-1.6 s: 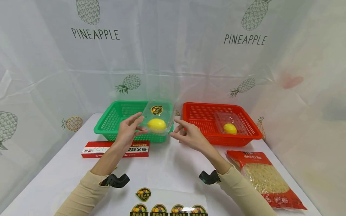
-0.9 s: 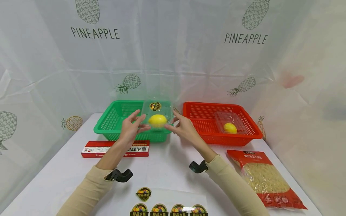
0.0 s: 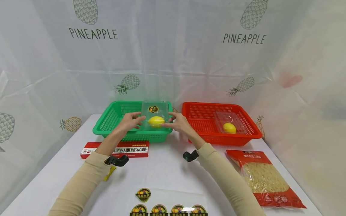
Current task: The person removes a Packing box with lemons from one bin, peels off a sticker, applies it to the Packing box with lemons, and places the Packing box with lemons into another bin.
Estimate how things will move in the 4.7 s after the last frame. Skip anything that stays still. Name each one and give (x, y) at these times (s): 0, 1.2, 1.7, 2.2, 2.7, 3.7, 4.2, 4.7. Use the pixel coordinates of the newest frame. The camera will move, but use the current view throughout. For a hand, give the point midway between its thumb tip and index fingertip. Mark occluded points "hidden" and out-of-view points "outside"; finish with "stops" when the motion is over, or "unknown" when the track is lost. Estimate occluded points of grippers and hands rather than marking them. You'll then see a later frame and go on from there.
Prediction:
clear plastic box with lemon: (230, 124) (230, 124) (230, 124) (230, 124) (230, 124) (229, 123) (222, 123) (216, 122)
left hand: (142, 114) (143, 121) (143, 122) (154, 119) (179, 120) (212, 128) (213, 127) (210, 127)
right hand: (165, 119) (164, 124) (164, 123) (175, 120) (211, 120) (238, 128) (231, 126) (228, 125)

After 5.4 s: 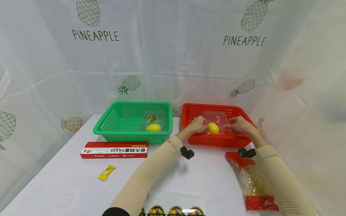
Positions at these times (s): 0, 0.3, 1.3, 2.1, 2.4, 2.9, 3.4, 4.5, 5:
clear plastic box with lemon: (216, 123) (216, 120) (208, 114) (204, 117) (201, 122) (196, 128) (190, 136) (180, 153) (179, 155)
left hand: (210, 124) (210, 120) (199, 109) (192, 111) (188, 115) (180, 120) (172, 125) (159, 135) (159, 142)
right hand: (229, 125) (229, 121) (222, 111) (217, 111) (217, 110) (213, 115) (209, 128) (201, 146) (198, 151)

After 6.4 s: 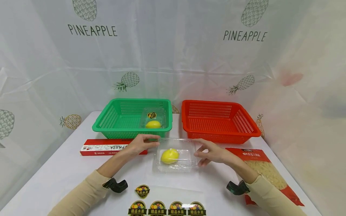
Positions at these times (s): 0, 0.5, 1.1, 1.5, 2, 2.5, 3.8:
left hand: (159, 143) (151, 149) (135, 178) (134, 187) (136, 188) (138, 190) (136, 195)
right hand: (194, 150) (195, 154) (174, 172) (159, 185) (151, 194) stops

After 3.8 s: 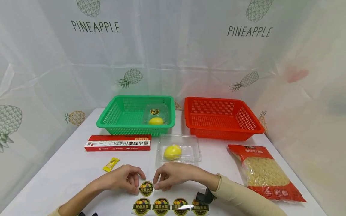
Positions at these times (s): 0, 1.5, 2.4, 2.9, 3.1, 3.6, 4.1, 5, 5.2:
round black and gold fruit sticker: (146, 188) (147, 189) (153, 163) (171, 144) (174, 140) (178, 138) (179, 140) (180, 141) (180, 142)
left hand: (140, 190) (141, 192) (150, 160) (168, 142) (171, 138) (174, 136) (175, 139) (177, 142) (176, 143)
right hand: (155, 191) (156, 193) (159, 183) (176, 147) (180, 143) (184, 138) (184, 141) stops

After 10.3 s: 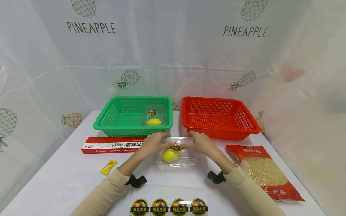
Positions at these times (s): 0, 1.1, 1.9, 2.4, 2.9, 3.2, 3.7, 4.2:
left hand: (173, 142) (174, 142) (174, 143) (174, 141) (173, 142) (173, 143) (167, 140) (161, 142)
right hand: (184, 143) (184, 143) (183, 145) (184, 142) (185, 144) (184, 145) (191, 142) (196, 154)

